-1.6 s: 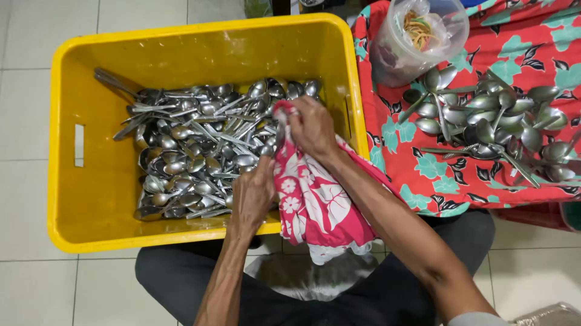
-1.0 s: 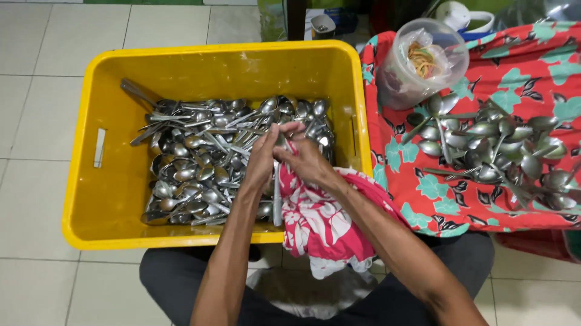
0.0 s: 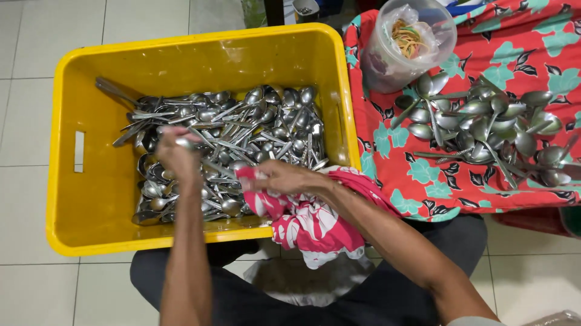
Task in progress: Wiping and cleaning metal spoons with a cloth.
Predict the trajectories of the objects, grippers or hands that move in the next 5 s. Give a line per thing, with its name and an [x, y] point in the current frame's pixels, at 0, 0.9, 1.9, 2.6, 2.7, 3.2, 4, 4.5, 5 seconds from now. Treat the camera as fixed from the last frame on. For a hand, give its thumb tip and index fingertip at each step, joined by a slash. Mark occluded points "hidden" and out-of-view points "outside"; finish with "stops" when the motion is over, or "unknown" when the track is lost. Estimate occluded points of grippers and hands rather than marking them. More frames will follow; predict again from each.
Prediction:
pink and white floral cloth: [313, 216] [325, 212] [314, 207] [317, 194] [317, 194] [319, 193] [322, 185] [319, 190] [320, 198]
metal spoon: hidden hidden [243, 113] [267, 135] [268, 135] [275, 126] [254, 116] [273, 129] [272, 138]
left hand: [165, 131]/[182, 131] [218, 144]/[220, 137] [237, 149]/[240, 141] [257, 150]/[264, 159] [260, 149]/[268, 160] [257, 151]/[266, 161] [250, 148]/[261, 155] [257, 149]/[267, 169] [263, 154]/[265, 176]
right hand: [247, 184]/[255, 193] [270, 199]/[283, 197] [270, 154]/[263, 145] [284, 116]/[283, 116] [287, 114]/[286, 114] [302, 100]/[303, 97] [316, 96]/[310, 90] [293, 107]/[285, 89] [282, 117]/[280, 120]

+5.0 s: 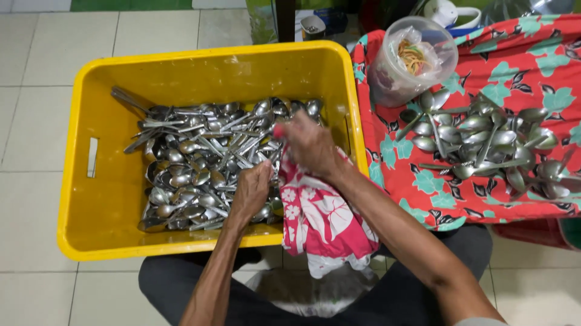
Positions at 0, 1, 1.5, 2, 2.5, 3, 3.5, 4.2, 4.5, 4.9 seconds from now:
metal spoon: [276, 149] [287, 123] [281, 118] [285, 116] [288, 114] [296, 117] [261, 134] [210, 103] [279, 130] [274, 146]
left hand: [267, 164]/[268, 186] [259, 163]/[275, 173] [260, 161]/[275, 170] [278, 162]/[294, 163] [283, 163]/[297, 162] [306, 167]/[316, 178] [245, 109]/[268, 112] [221, 111]/[238, 103] [273, 156]/[282, 168] [266, 170]/[272, 160]
right hand: [286, 129]/[284, 132] [272, 159]/[264, 151] [311, 118]/[307, 120] [303, 121]/[297, 124] [311, 116]/[305, 122] [295, 128]/[291, 127] [276, 149]/[274, 159] [279, 154]/[270, 162] [271, 144]/[266, 131] [293, 125]/[295, 116]

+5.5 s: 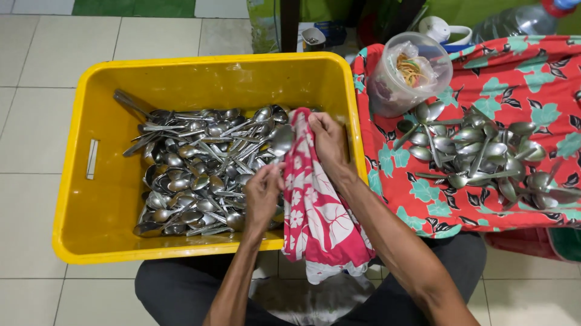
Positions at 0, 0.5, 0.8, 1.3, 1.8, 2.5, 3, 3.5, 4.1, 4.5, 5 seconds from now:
pink and white floral cloth: [320, 204] [323, 213] [318, 224] [322, 216] [324, 224] [323, 193] [374, 278] [331, 214] [328, 227] [326, 222] [323, 227]
metal spoon: [280, 148] [280, 124] [263, 141] [256, 142] [248, 143] [258, 138] [322, 261] [277, 146] [273, 159] [286, 144] [267, 142]
left hand: [276, 171]/[285, 165] [266, 133]/[265, 126] [243, 117]/[266, 122] [251, 114]/[276, 114] [223, 120]/[240, 115] [293, 151]/[278, 162] [339, 299]/[350, 257] [275, 161]/[289, 164] [265, 169]/[277, 172] [290, 175]/[295, 158] [257, 123]/[274, 124]
right hand: [313, 116]/[307, 120] [285, 132]/[286, 154] [274, 160]/[267, 173] [267, 137]/[261, 133] [269, 165]/[268, 165] [313, 127]/[311, 118] [416, 309]/[393, 271] [296, 136]/[297, 132] [280, 149]/[275, 142] [281, 151]/[289, 157] [274, 170]/[281, 182]

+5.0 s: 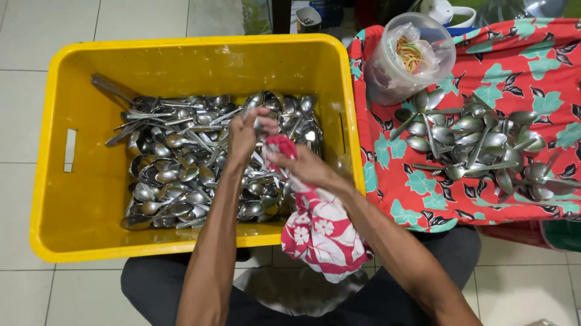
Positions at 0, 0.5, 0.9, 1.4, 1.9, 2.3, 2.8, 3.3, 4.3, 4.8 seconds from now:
pink and white floral cloth: [318, 217] [316, 231] [315, 232] [315, 234] [314, 235] [312, 235] [321, 214] stops
metal spoon: [261, 129] [208, 128] hidden hidden hidden hidden hidden hidden hidden hidden
metal spoon: hidden hidden hidden hidden hidden [307, 127] [247, 121] [261, 118] [279, 126] [279, 138]
left hand: [250, 110]/[268, 110] [192, 106]/[199, 108] [296, 91]/[296, 91] [260, 144]/[262, 139] [253, 138]/[250, 138] [295, 144]/[296, 140] [240, 144]/[248, 149] [251, 140]/[258, 151] [269, 146]/[272, 159] [270, 147]/[273, 160]
right hand: [268, 158]/[275, 171] [272, 197]/[275, 194] [278, 198]/[286, 201] [276, 200]/[281, 201] [276, 203]/[281, 201] [275, 202]/[282, 198] [292, 139]/[287, 135] [308, 112]/[307, 115] [281, 136]/[280, 132] [294, 125]/[294, 120]

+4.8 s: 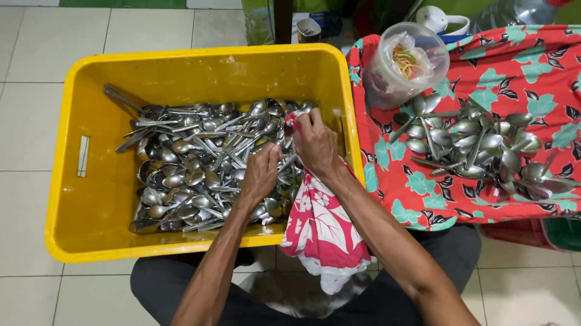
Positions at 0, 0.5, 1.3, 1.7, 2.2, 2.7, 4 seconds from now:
pink and white floral cloth: [325, 216] [323, 210] [324, 211] [322, 207] [323, 219] [337, 211] [328, 205]
metal spoon: [285, 142] [283, 139] [287, 146] [284, 135] [279, 130] [321, 109] [301, 119]
left hand: [276, 150]/[279, 163] [266, 149]/[272, 160] [276, 160]/[274, 167] [270, 151]/[272, 159] [262, 150]/[266, 160] [326, 183]/[329, 183] [295, 187]/[282, 188]
right hand: [299, 129]/[299, 124] [319, 119]/[316, 115] [301, 129]/[297, 124] [312, 117]/[307, 111] [277, 146]/[268, 140] [311, 115]/[313, 125] [296, 115]/[298, 123]

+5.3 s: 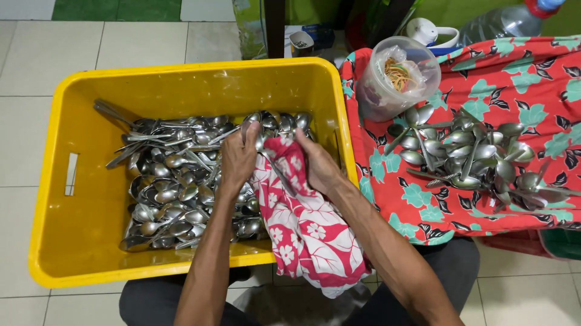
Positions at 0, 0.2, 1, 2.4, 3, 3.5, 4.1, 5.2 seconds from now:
pink and white floral cloth: [307, 219] [309, 226] [314, 233] [312, 222] [316, 220] [316, 229] [314, 236] [312, 234]
metal spoon: [271, 160] [267, 142] [259, 149] [279, 156] [282, 161] [279, 142] [261, 147] [253, 155]
left hand: [253, 124]/[255, 153] [268, 127]/[266, 155] [240, 124]/[251, 147] [258, 164]/[274, 167] [272, 171]/[277, 168] [270, 149]/[258, 135] [247, 129]/[266, 120] [235, 118]/[261, 127]
right hand: [296, 131]/[279, 143] [270, 157]/[270, 151] [275, 165]/[274, 179] [302, 130]/[303, 129] [307, 132]/[304, 128] [281, 149]/[285, 160] [264, 168]/[252, 160] [275, 169]/[270, 183]

